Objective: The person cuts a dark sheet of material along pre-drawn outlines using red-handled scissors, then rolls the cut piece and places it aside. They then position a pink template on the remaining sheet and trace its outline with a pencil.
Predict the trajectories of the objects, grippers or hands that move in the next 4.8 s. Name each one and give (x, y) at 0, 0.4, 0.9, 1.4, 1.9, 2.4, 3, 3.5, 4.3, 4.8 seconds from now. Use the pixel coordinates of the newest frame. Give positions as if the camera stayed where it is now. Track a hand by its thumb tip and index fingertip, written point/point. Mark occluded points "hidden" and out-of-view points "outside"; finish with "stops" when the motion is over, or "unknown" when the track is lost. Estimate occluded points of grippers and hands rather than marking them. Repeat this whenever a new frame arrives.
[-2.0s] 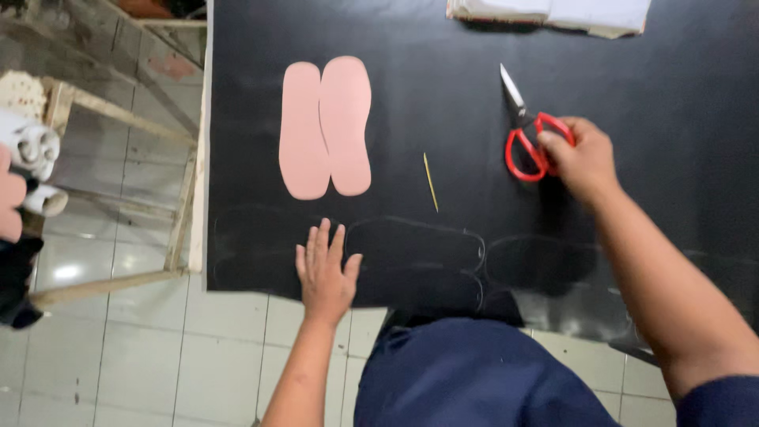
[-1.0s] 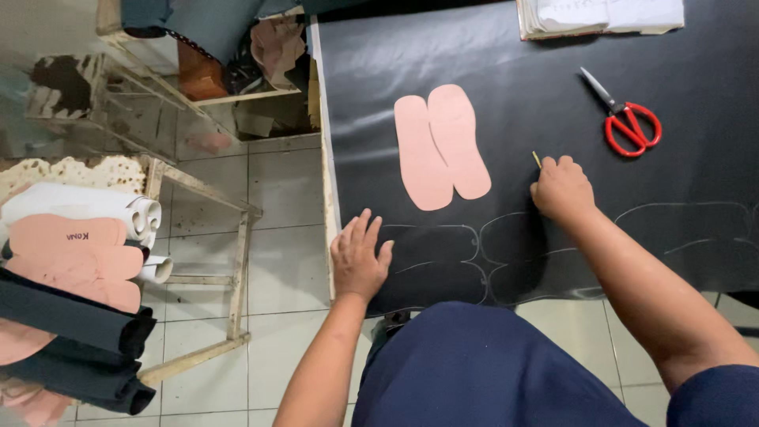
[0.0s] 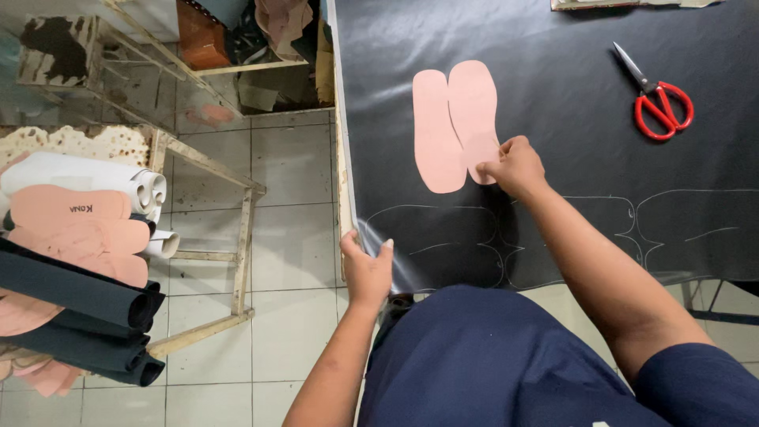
thin yellow pencil: (500, 149) (491, 160) (472, 196) (510, 157) (509, 167) (508, 176) (504, 176) (501, 174) (494, 173) (495, 178)
pink double-sole template: (455, 126) (452, 130) (421, 152) (421, 152) (443, 148) (427, 162) stops
large black sheet of material: (575, 130) (573, 134) (565, 142) stops
left hand: (387, 244)/(353, 229) (375, 248)/(352, 238) (412, 240)/(390, 207) (400, 223)/(389, 194) (394, 223)/(367, 190) (376, 209)/(364, 190) (370, 210)/(362, 192) (371, 210)/(363, 192) (456, 230)/(456, 201) (464, 234)/(462, 199)
right hand: (477, 166)/(506, 150) (465, 182)/(502, 155) (471, 202)/(468, 195) (505, 163)/(505, 145) (500, 146)/(500, 144) (482, 185)/(494, 173) (479, 186)/(492, 173) (477, 187)/(494, 173) (475, 191)/(494, 171) (482, 190)/(494, 167)

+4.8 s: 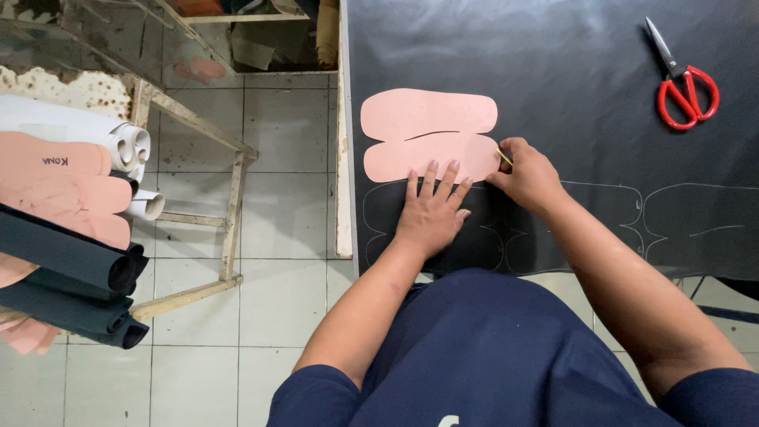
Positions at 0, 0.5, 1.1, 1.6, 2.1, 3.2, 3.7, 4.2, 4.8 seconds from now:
thin yellow pencil: (504, 158) (456, 162) (440, 144) hidden hidden hidden (499, 101) (485, 135) (451, 138)
left hand: (467, 214)/(468, 178) (468, 211)/(464, 171) (465, 207)/(467, 174) (467, 210)/(467, 180) (468, 213)/(469, 198) (464, 210)/(468, 179) (459, 209)/(467, 179) (458, 200)/(468, 177) (447, 122)/(461, 157)
right hand: (490, 170)/(504, 146) (453, 176)/(439, 141) (440, 154)/(446, 143) (435, 168)/(432, 164) (400, 180)/(400, 178) (371, 83)/(373, 83) (501, 100)/(500, 96) (487, 135)/(490, 130) (451, 180)/(451, 177)

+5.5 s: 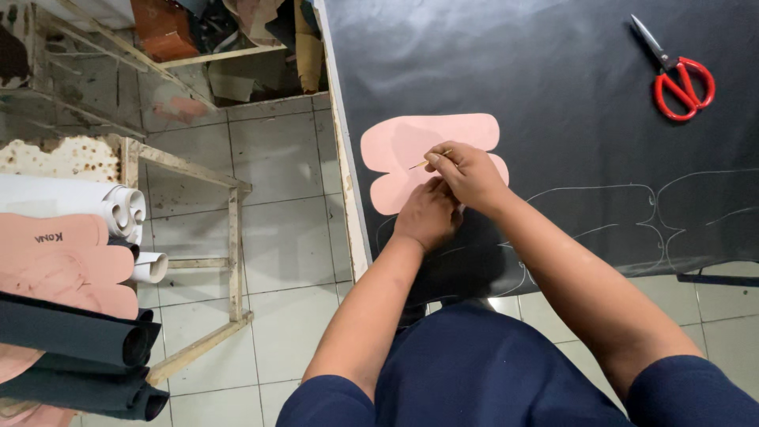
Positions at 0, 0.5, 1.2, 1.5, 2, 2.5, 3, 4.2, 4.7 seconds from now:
thin yellow pencil: (421, 165) (477, 147) (537, 127) (555, 77) (508, 76) (506, 79) (503, 78) hidden hidden
pink double-sole template: (433, 161) (433, 161) (444, 113) (471, 43) (415, 64) (414, 65) (413, 64) (406, 61) (406, 61)
left hand: (458, 208)/(457, 196) (459, 208)/(465, 194) (447, 194)/(441, 169) (392, 154)/(381, 134) (368, 126)/(352, 109) (366, 128)/(351, 110) (368, 127)/(351, 111) (464, 142)/(461, 121) (463, 139)/(446, 109)
right hand: (433, 158)/(429, 158) (473, 145)/(475, 146) (513, 132)/(512, 135) (529, 81)/(528, 79) (482, 85)/(487, 77) (480, 84)/(484, 77) (478, 85)/(484, 77) (378, 112)/(381, 111) (365, 71)/(369, 72)

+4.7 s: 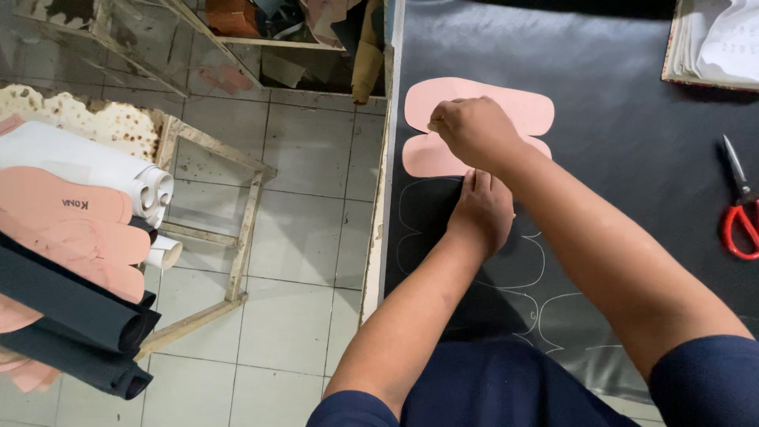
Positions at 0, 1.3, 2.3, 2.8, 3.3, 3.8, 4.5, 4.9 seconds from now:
thin yellow pencil: hidden (545, 130) (488, 129) (459, 128) (517, 124) (548, 157) hidden hidden
pink double-sole template: (478, 129) (478, 129) (478, 129) (478, 129) (478, 129) (479, 129) (665, 265) (696, 284)
left hand: (510, 213)/(501, 177) (505, 214)/(494, 175) (475, 130)/(485, 159) (480, 174)/(486, 166) (483, 174)/(486, 167) (480, 178)/(484, 162) (507, 212)/(496, 177) (571, 363)/(563, 332)
right hand: (430, 124)/(433, 125) (546, 124)/(551, 119) (476, 170)/(473, 163) (471, 124)/(468, 123) (521, 116)/(526, 117) (522, 162)/(529, 166) (676, 319)/(686, 330) (727, 337)/(730, 325)

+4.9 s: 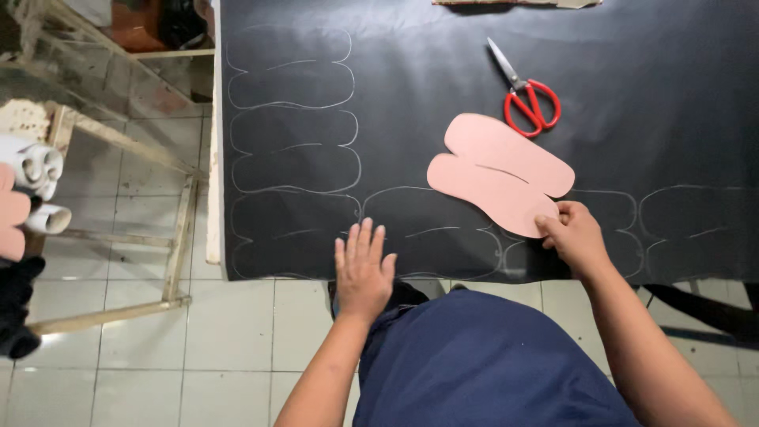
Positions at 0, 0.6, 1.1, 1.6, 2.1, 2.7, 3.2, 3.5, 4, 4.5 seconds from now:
thin yellow pencil: hidden (520, 163) (513, 162) (511, 162) (507, 162) (478, 140) (369, 168) hidden hidden hidden
pink double-sole template: (500, 173) (440, 143) (429, 144) stops
left hand: (393, 255)/(380, 226) (377, 190)/(360, 164) (376, 188)/(365, 170) (375, 189)/(364, 171) (374, 191)/(364, 172) (444, 217)/(440, 179) (445, 218)/(438, 183) (445, 218)/(437, 182) stops
right hand: (539, 218)/(548, 211) (498, 171)/(506, 161) (487, 169)/(494, 161) (486, 170)/(494, 162) (485, 170)/(493, 164) (469, 144)/(476, 142) (364, 172)/(368, 172) (358, 159)/(359, 158) (360, 131)/(362, 129) (418, 95)/(425, 94)

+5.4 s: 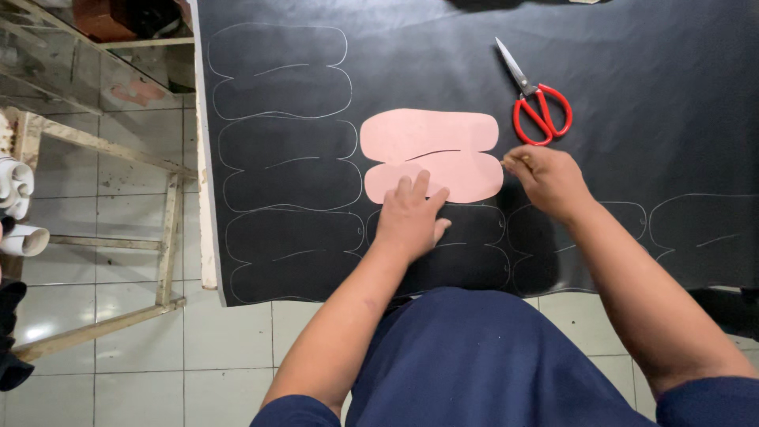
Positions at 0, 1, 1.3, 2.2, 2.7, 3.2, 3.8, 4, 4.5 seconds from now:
red-handled scissors: (533, 95) (533, 95) (533, 95) (533, 95) (541, 100) (587, 87) stops
thin yellow pencil: (504, 163) (454, 154) (440, 152) (481, 147) (499, 159) (520, 173) (508, 84) stops
pink double-sole template: (431, 155) (431, 155) (431, 155) (431, 155) (431, 155) (432, 156) (432, 63) (425, 63) (422, 65)
left hand: (446, 225)/(445, 190) (417, 140)/(431, 174) (418, 194)/(424, 185) (416, 197)/(424, 183) (418, 195)/(420, 172) (417, 194)/(419, 172) (368, 119)/(354, 95) (367, 117)/(357, 99) (364, 116)/(356, 102)
right hand: (505, 164)/(506, 159) (391, 210)/(387, 201) (442, 156)/(443, 154) (480, 142)/(482, 143) (545, 121)/(567, 113) (493, 177)/(496, 178) (487, 91)/(499, 80) (483, 96)/(493, 83) (481, 97)/(491, 84)

